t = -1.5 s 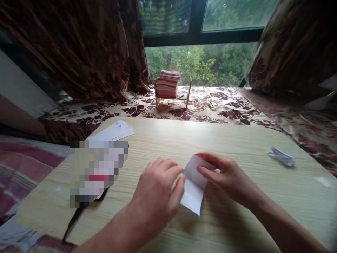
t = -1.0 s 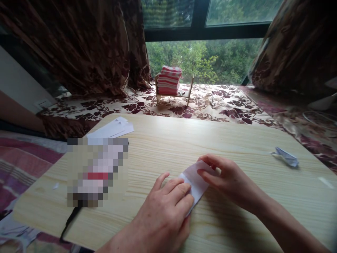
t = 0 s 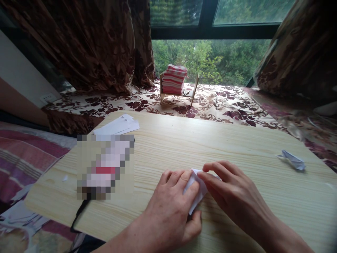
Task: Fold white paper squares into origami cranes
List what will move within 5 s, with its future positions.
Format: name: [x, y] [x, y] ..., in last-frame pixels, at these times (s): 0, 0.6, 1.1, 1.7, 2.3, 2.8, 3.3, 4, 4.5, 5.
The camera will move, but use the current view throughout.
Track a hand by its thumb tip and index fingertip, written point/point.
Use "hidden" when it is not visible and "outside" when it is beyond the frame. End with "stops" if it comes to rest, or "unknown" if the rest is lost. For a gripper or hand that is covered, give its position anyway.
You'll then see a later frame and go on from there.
white paper sheet with creases: [197, 188] [197, 188] [197, 191] [197, 191] [198, 191] [196, 190] [194, 191] [198, 188] [197, 191] [194, 197]
left hand: [199, 211]/[202, 183] [198, 213]/[199, 186] [202, 214]/[200, 183] [200, 214]/[199, 185] [200, 215]/[199, 185] [196, 216]/[199, 187] [196, 218]/[195, 189] [197, 194]/[203, 179] [197, 181]/[194, 177] [195, 175]/[192, 179]
right hand: [206, 179]/[197, 177] [208, 180]/[198, 176] [209, 186]/[199, 181] [209, 186]/[200, 185] [207, 189]/[200, 188] [209, 187]/[203, 192] [210, 186]/[205, 192] [217, 194]/[199, 184] [219, 192]/[199, 188] [221, 183]/[203, 193]

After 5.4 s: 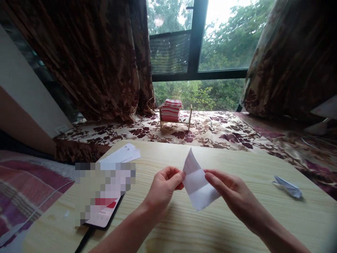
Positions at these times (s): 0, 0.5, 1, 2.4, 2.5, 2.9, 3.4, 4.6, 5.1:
white paper sheet with creases: [199, 182] [200, 195] [200, 198] [203, 198] [203, 199] [204, 201] [202, 199] [205, 209] [205, 207]
left hand: [188, 171]/[182, 177] [188, 174]/[198, 193] [193, 179]/[200, 190] [201, 195]/[207, 196] [201, 194]/[208, 197] [201, 192]/[207, 196] [196, 186]/[196, 204] [196, 193]/[186, 209] [199, 190]/[199, 207]
right hand: [205, 171]/[197, 172] [201, 184]/[194, 188] [205, 179]/[202, 178] [203, 182]/[203, 187] [203, 182]/[202, 187] [201, 182]/[201, 187] [202, 180]/[200, 183] [216, 169]/[218, 168] [200, 183]/[194, 184]

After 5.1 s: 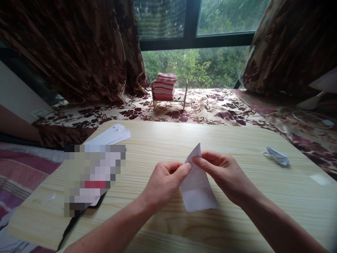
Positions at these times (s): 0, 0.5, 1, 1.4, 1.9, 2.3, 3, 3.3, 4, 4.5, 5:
white paper sheet with creases: [197, 183] [190, 187] [193, 189] [193, 188] [191, 191] [188, 188] [188, 187] [189, 188] [190, 181] [190, 182] [192, 184]
left hand: [191, 166]/[190, 183] [183, 165]/[183, 177] [179, 169]/[175, 183] [181, 170]/[178, 182] [181, 167]/[180, 178] [187, 164]/[184, 173] [186, 163]/[187, 169] [186, 166]/[190, 170] [186, 166]/[191, 163] [185, 166]/[190, 168] [181, 159]/[182, 166]
right hand: [192, 159]/[187, 161] [187, 166]/[184, 165] [188, 169]/[185, 169] [189, 166]/[187, 165] [189, 169]/[181, 170] [190, 169]/[180, 169] [190, 169]/[177, 169] [191, 169]/[179, 169] [187, 166]/[183, 170] [189, 166]/[185, 170] [189, 163]/[184, 169]

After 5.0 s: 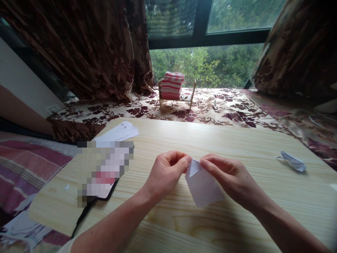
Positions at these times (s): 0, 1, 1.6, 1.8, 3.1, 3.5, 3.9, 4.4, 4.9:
white paper sheet with creases: [202, 183] [203, 171] [198, 171] [197, 173] [193, 171] [193, 172] [199, 180] [198, 189] [200, 185]
left hand: [191, 158]/[192, 165] [195, 168]/[192, 169] [192, 167]/[195, 173] [192, 168]/[196, 173] [195, 169]/[198, 170] [194, 168]/[198, 169] [192, 165]/[198, 178] [195, 165]/[197, 170] [194, 162]/[192, 170]
right hand: [199, 162]/[193, 168] [206, 155]/[200, 154] [206, 160]/[202, 153] [205, 163]/[201, 159] [207, 162]/[203, 164] [206, 162]/[203, 164] [209, 156]/[203, 164] [198, 169]/[201, 181] [199, 165]/[201, 177]

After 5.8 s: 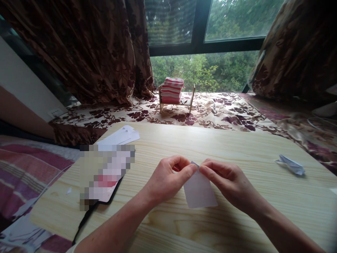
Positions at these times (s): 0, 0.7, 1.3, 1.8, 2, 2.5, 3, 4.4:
white paper sheet with creases: [199, 188] [193, 191] [196, 191] [203, 182] [211, 183] [208, 164] [209, 168] [197, 173]
left hand: [194, 167]/[193, 175] [191, 169]/[191, 172] [194, 171]/[195, 180] [200, 164]/[200, 171] [202, 163]/[197, 168] [192, 155]/[189, 159] [200, 163]/[201, 171] [196, 163]/[198, 173]
right hand: [199, 169]/[200, 180] [196, 176]/[193, 171] [197, 168]/[196, 174] [208, 162]/[205, 168] [209, 161]/[208, 169] [224, 147]/[214, 150] [207, 163]/[200, 162] [207, 171]/[193, 165]

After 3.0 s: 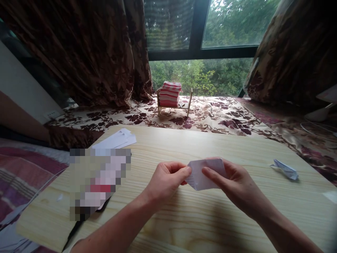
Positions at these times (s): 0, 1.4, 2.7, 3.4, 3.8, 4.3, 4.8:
white paper sheet with creases: [204, 174] [193, 180] [196, 180] [202, 177] [200, 176] [196, 180] [196, 181]
left hand: [196, 168]/[197, 177] [192, 169]/[194, 179] [197, 171]/[203, 181] [196, 172]/[201, 183] [195, 173]/[198, 188] [194, 171]/[198, 182] [194, 173]/[196, 183]
right hand: [202, 169]/[196, 168] [203, 177]/[188, 171] [203, 174]/[195, 168] [199, 174]/[199, 172] [204, 171]/[199, 169] [206, 176]/[196, 175] [206, 175]/[195, 177]

